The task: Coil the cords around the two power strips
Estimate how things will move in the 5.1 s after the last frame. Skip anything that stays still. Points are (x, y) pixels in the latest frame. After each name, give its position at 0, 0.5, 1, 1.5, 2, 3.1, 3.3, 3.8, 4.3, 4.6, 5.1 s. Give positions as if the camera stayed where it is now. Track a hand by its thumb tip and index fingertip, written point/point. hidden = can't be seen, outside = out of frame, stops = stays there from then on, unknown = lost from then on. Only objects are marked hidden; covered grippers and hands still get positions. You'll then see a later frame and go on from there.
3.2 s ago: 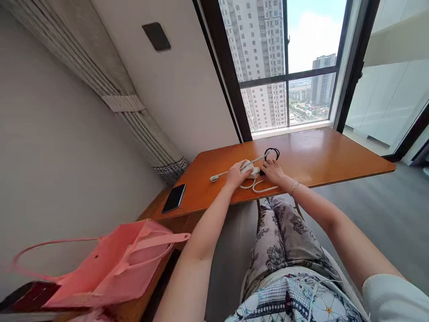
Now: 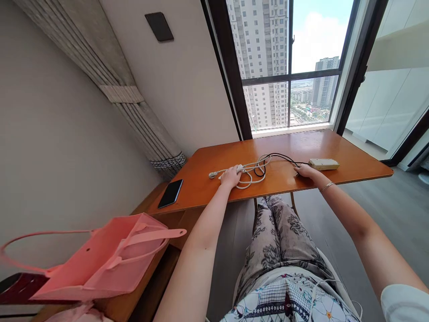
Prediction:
white power strip with white cord: (235, 171) (235, 171) (234, 171) (233, 172) (231, 173) (230, 175) (230, 175) (227, 175) stops
left hand: (241, 171)/(239, 166) (242, 171)/(239, 166) (239, 172)/(240, 166) (239, 172)/(241, 167) (241, 170)/(242, 166) (267, 176)/(259, 162) (263, 169)/(257, 160) (250, 163)/(247, 160) (248, 166)/(248, 166) (250, 169)/(251, 166) (251, 168)/(251, 168)
right hand: (293, 169)/(296, 169) (297, 167)/(295, 167) (300, 162)/(297, 157) (303, 165)/(303, 163) (296, 161)/(300, 160) (273, 162)/(271, 150) (271, 156)/(273, 141) (289, 135)/(299, 121) (286, 140)/(292, 123) (265, 148)/(267, 134) (249, 155)/(251, 163)

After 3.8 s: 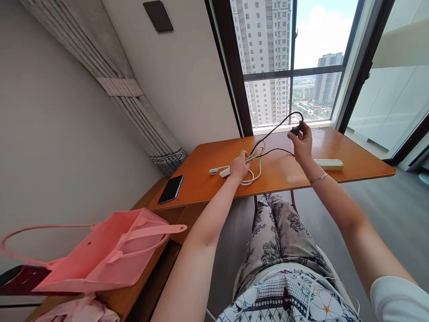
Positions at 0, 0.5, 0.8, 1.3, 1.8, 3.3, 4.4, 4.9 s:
cream power strip with black cord: (328, 165) (328, 164) (326, 164) (326, 165) (325, 164) (328, 164) (327, 150) (283, 163)
white power strip with white cord: (227, 172) (224, 171) (227, 172) (226, 172) (224, 172) (219, 172) stops
left hand: (250, 160)/(248, 157) (249, 163)/(248, 163) (251, 166)/(251, 164) (252, 165)/(252, 165) (249, 160)/(248, 163) (255, 164)/(253, 152) (259, 171)/(261, 166) (273, 147)/(276, 146)
right hand: (291, 132)/(302, 118) (288, 137)/(295, 120) (266, 145)/(269, 131) (249, 152)/(252, 160) (254, 166)/(255, 161) (299, 156)/(298, 148) (338, 134)/(324, 142) (277, 159)/(284, 153)

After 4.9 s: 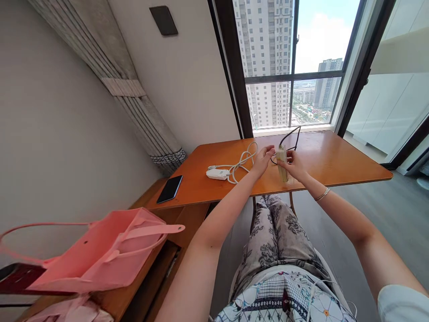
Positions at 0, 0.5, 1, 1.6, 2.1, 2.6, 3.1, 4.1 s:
cream power strip with black cord: (282, 165) (266, 175) (268, 177) (259, 173) (262, 173) (267, 172) (267, 176) (268, 194)
left hand: (273, 149)/(275, 148) (271, 150)/(269, 156) (275, 150)/(276, 155) (259, 145)/(259, 149) (263, 145)/(262, 148) (269, 146)/(267, 145) (269, 145)/(273, 150) (266, 146)/(262, 158)
right hand: (276, 161)/(283, 155) (284, 151)/(287, 141) (282, 146)/(284, 152) (301, 126)/(302, 129) (282, 151)/(285, 156) (274, 156)/(269, 156) (269, 149)/(270, 142) (274, 145)/(278, 153)

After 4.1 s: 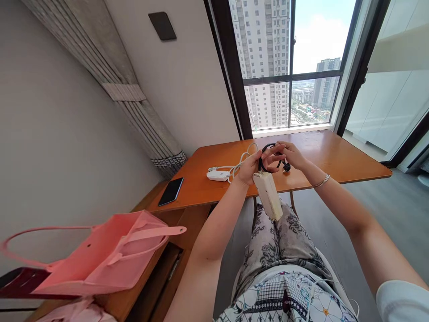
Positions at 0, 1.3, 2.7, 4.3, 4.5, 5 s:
cream power strip with black cord: (268, 194) (266, 186) (263, 200) (263, 185) (266, 189) (263, 201)
left hand: (264, 146)/(261, 158) (264, 150)/(264, 160) (258, 147)/(256, 159) (264, 148)/(264, 156) (269, 152)/(270, 159) (275, 157)/(275, 166)
right hand: (272, 145)/(277, 153) (273, 171)/(266, 164) (270, 160)/(266, 152) (278, 165)/(271, 166) (273, 157)/(273, 162) (268, 160)/(278, 156)

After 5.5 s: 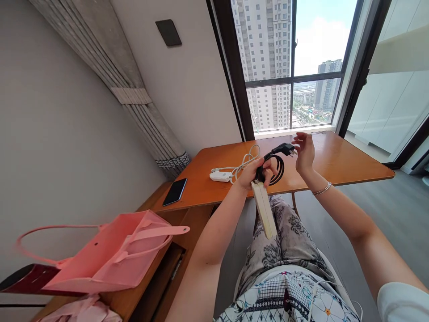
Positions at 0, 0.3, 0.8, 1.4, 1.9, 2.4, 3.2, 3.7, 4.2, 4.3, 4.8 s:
cream power strip with black cord: (264, 207) (269, 197) (290, 174) (281, 159) (281, 160) (278, 159) (297, 151) (304, 148) (311, 146) stops
left hand: (266, 157)/(262, 168) (258, 147)/(255, 160) (260, 150)/(258, 161) (258, 154)/(258, 163) (266, 161)/(270, 163) (267, 163)/(270, 167) (269, 162)/(270, 161) (273, 169)/(275, 168) stops
right hand: (304, 136)/(292, 139) (265, 196)/(267, 175) (287, 180)/(277, 173) (279, 157)/(276, 158) (279, 155)/(282, 163) (277, 160)/(278, 160) (295, 151)/(298, 150) unknown

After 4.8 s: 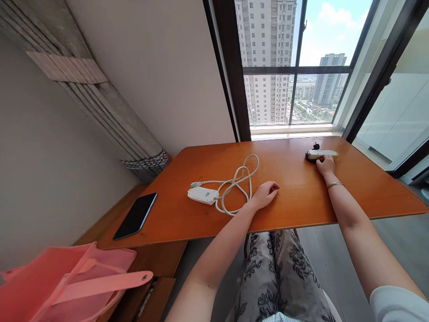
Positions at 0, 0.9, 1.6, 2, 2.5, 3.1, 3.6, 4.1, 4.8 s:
left hand: (276, 191)/(279, 191) (276, 192)/(279, 191) (276, 192)/(279, 192) (276, 193)/(279, 193) (276, 193)/(279, 193) (276, 194)/(279, 194) (277, 193)/(279, 194) (266, 185)/(271, 183) (245, 181)/(242, 188)
right hand: (319, 160)/(318, 159) (311, 162)/(314, 161) (311, 162)/(314, 161) (313, 162)/(315, 159) (312, 161)/(313, 159) (313, 162)/(312, 159) (308, 165)/(308, 160) (284, 178)/(282, 176) (282, 179)/(281, 174)

